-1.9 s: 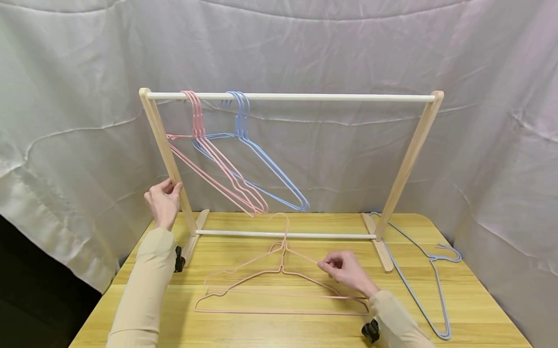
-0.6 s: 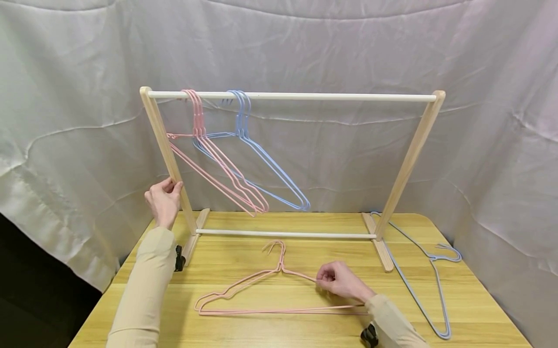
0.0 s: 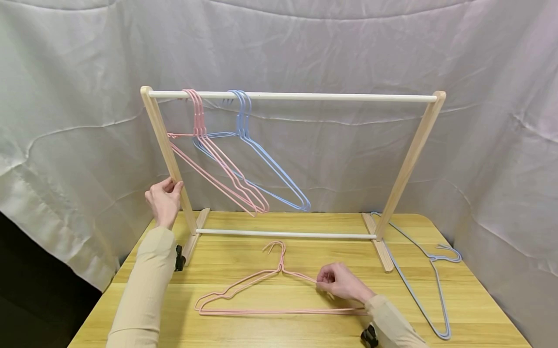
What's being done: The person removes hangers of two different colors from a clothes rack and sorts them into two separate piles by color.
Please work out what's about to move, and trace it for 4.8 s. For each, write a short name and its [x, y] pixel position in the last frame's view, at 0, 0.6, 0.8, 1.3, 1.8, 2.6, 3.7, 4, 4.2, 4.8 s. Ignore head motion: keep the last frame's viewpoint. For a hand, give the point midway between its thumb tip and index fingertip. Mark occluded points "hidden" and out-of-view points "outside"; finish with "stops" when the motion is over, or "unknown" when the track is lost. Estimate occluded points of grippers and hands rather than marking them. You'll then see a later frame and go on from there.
blue wire hanger: [247, 136] [247, 136] [247, 136] [247, 136] [247, 137] [249, 137] [274, 126] [284, 127] [289, 131] [315, 155]
right hand: [319, 287] [320, 235] [312, 194] [283, 167] [279, 169] [282, 167] [304, 165] [313, 167] [318, 172] [343, 196]

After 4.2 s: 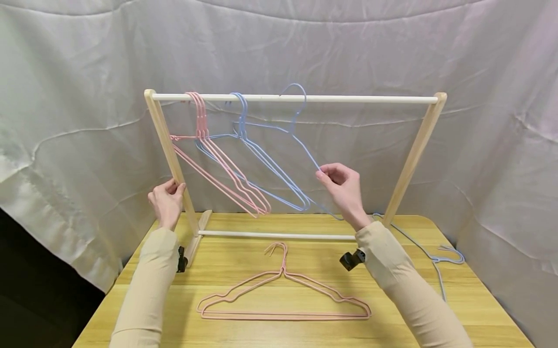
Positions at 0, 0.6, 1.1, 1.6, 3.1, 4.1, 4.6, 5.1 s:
blue wire hanger: [290, 132] [317, 157] [351, 181] [382, 197] [481, 224] [464, 236] [448, 242] [446, 245]
right hand: [319, 174] [345, 197] [374, 225] [399, 243] [456, 265] [459, 275] [452, 281] [451, 283]

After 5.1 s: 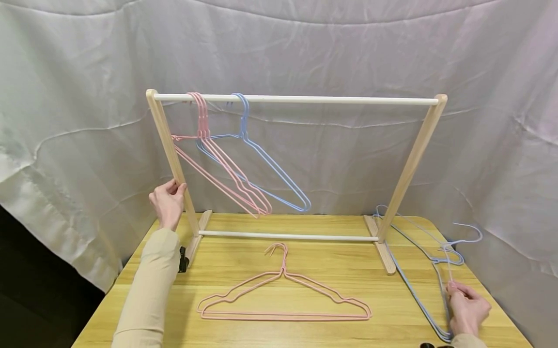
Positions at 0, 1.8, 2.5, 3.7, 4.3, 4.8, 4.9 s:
blue wire hanger: [446, 246] [437, 258] stops
blue wire hanger: [245, 138] [245, 138] [245, 138] [252, 135] [260, 126] [277, 129] [280, 130]

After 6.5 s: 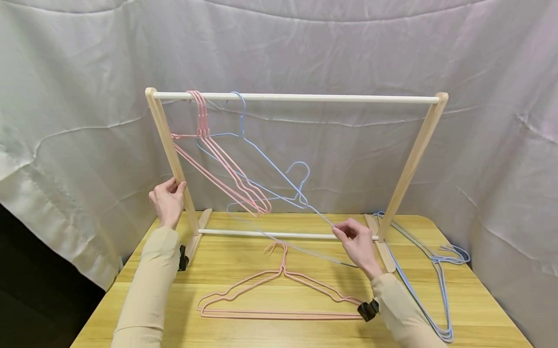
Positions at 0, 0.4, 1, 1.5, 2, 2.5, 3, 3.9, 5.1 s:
blue wire hanger: [297, 201] [295, 216] [288, 241] [285, 254] [284, 259] [283, 264] [283, 267] [295, 256] [482, 215]
right hand: [336, 229] [333, 245] [329, 263] [326, 274] [324, 279] [322, 281] [320, 282] [338, 275] [456, 263]

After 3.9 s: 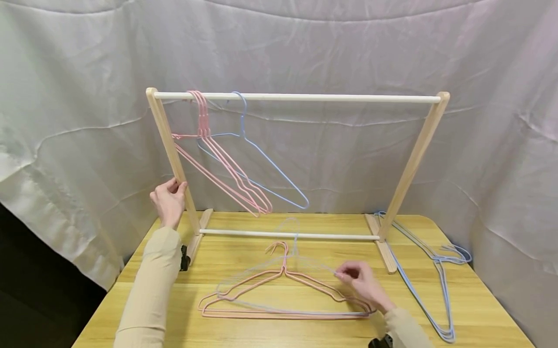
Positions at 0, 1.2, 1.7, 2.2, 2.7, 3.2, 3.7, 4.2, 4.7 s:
blue wire hanger: [296, 256] [484, 216] [471, 231] [450, 241] [442, 249] [437, 257] stops
right hand: [338, 275] [457, 263] [460, 274] [457, 286] [452, 289] unknown

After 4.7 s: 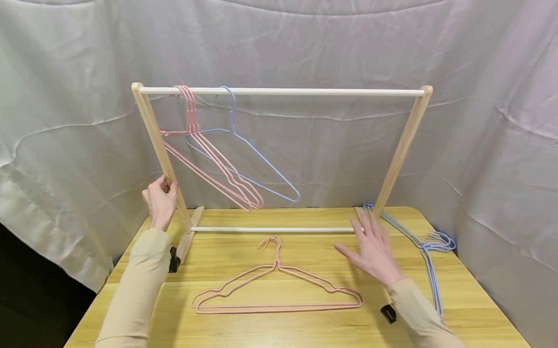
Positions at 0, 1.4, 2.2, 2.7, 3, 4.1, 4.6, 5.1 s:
blue wire hanger: [233, 131] [231, 132] [250, 116] [291, 130] [328, 141] [456, 186] [484, 201] [446, 218]
right hand: [345, 230] [268, 167] [288, 162] [324, 179] [352, 192] [445, 234] [460, 247] [452, 264]

